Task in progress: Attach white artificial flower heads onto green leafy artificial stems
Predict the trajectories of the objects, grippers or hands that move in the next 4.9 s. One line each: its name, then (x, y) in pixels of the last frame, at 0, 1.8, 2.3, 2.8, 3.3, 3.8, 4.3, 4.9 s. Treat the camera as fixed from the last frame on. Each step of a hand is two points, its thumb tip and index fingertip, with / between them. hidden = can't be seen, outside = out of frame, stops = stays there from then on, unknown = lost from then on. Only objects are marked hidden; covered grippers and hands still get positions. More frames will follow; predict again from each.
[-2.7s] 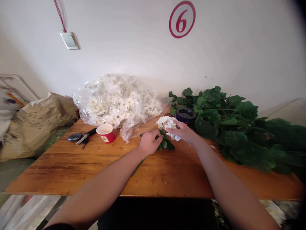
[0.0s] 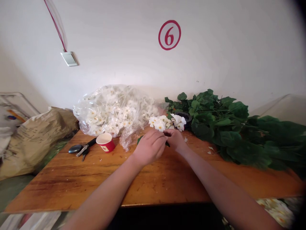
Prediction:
green leafy artificial stem: (160, 139) (157, 155) (156, 156) (156, 156) (156, 153) (155, 151) stops
white artificial flower head: hidden hidden (148, 113) (153, 115) (161, 118) (156, 128) (159, 135) (157, 132)
left hand: (163, 142)/(166, 140) (161, 148)/(161, 145) (161, 149)/(162, 146) (161, 148)/(162, 146) (161, 145)/(161, 145) (159, 138)/(160, 140) (156, 144)/(160, 141) (159, 142)/(158, 141)

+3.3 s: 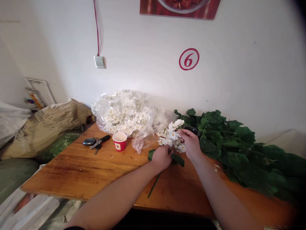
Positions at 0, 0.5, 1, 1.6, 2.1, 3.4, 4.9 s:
white artificial flower head: (175, 127) (170, 135) (172, 142) (170, 139) (191, 121) (190, 123) (184, 144)
left hand: (172, 152)/(171, 153) (172, 145)/(172, 148) (166, 150)/(170, 148) (169, 149)/(167, 148) (172, 149)/(169, 150) (171, 153)/(168, 156) (172, 157)/(169, 156)
right hand: (178, 130)/(177, 130) (170, 141)/(168, 143) (170, 152)/(169, 135) (177, 146)/(171, 143) (190, 123)/(191, 122) (187, 123)/(189, 124) (180, 142)/(182, 142)

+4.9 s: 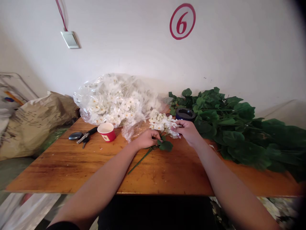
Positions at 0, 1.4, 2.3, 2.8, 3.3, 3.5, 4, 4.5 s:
green leafy artificial stem: (156, 146) (159, 144) (157, 129) (155, 120) (305, 92) outside hidden hidden
left hand: (163, 143)/(160, 143) (164, 143)/(162, 143) (158, 127)/(156, 126) (150, 119)/(149, 117) (156, 127)/(156, 129) (158, 128)/(157, 132) (162, 132)/(161, 137) (163, 135)/(162, 139)
right hand: (169, 128)/(172, 127) (166, 135)/(167, 126) (184, 123)/(183, 128) (152, 150)/(156, 154) (213, 130)/(205, 130) outside/(291, 136) (234, 110)/(233, 105) (235, 109)/(231, 109)

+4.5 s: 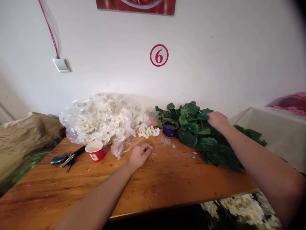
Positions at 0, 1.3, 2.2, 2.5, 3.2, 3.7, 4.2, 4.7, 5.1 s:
green leafy artificial stem: (195, 117) (147, 146) (149, 154) (151, 157) (144, 156) (145, 162) (145, 161) (144, 165) (143, 166)
white artificial flower head: hidden (154, 132) (150, 130) (149, 136) (156, 127) (146, 135) (139, 130) (148, 143) (147, 143)
left hand: (151, 148)/(151, 152) (152, 151)/(151, 155) (160, 171)/(161, 168) (152, 162)/(151, 153) (135, 155)/(137, 154) (148, 147)/(150, 149) (147, 138)/(148, 145) (148, 148)/(151, 147) (146, 149)/(147, 150)
right hand: (208, 120)/(206, 120) (158, 136)/(158, 142) (155, 129)/(153, 127) (155, 134)/(154, 133) (160, 132)/(159, 132) (151, 143)/(144, 143) (151, 138)/(150, 132) (150, 156)/(145, 132) (147, 151)/(145, 142)

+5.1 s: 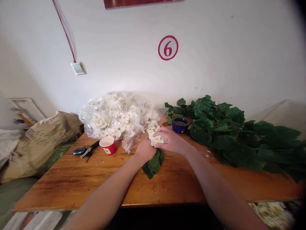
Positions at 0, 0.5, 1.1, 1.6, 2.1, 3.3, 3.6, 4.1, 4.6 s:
green leafy artificial stem: (153, 161) (152, 160) (150, 157) (149, 157) (148, 157) (155, 154) stops
white artificial flower head: (156, 139) (165, 131) (177, 115) (178, 115) (180, 116) (174, 135) stops
left hand: (155, 145)/(156, 146) (157, 143)/(156, 147) (166, 159)/(163, 154) (164, 162)/(162, 156) (161, 164)/(162, 154) (164, 148)/(160, 148) stops
right hand: (156, 146)/(153, 138) (164, 130)/(166, 133) (178, 114)/(180, 117) (179, 114)/(181, 116) (181, 114)/(182, 117) (174, 132)/(177, 135) (174, 132)/(176, 135) (174, 132)/(177, 135) (171, 141)/(175, 135)

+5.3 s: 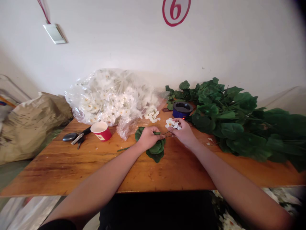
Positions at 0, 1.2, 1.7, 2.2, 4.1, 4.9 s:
white artificial flower head: (173, 124) (168, 121) (163, 127) (169, 130) hidden (157, 134)
white artificial flower head: (152, 114) (152, 114) (151, 114) (157, 119) (147, 123) (147, 124)
left hand: (166, 136)/(159, 137) (162, 134)/(156, 134) (156, 134)/(154, 131) (155, 128)/(153, 122) (154, 125)/(155, 119) (157, 131)/(160, 126)
right hand: (167, 127)/(172, 122) (167, 119)/(165, 116) (156, 116)/(154, 116) (169, 112)/(166, 110) (147, 137)/(148, 115) (152, 129)/(150, 129)

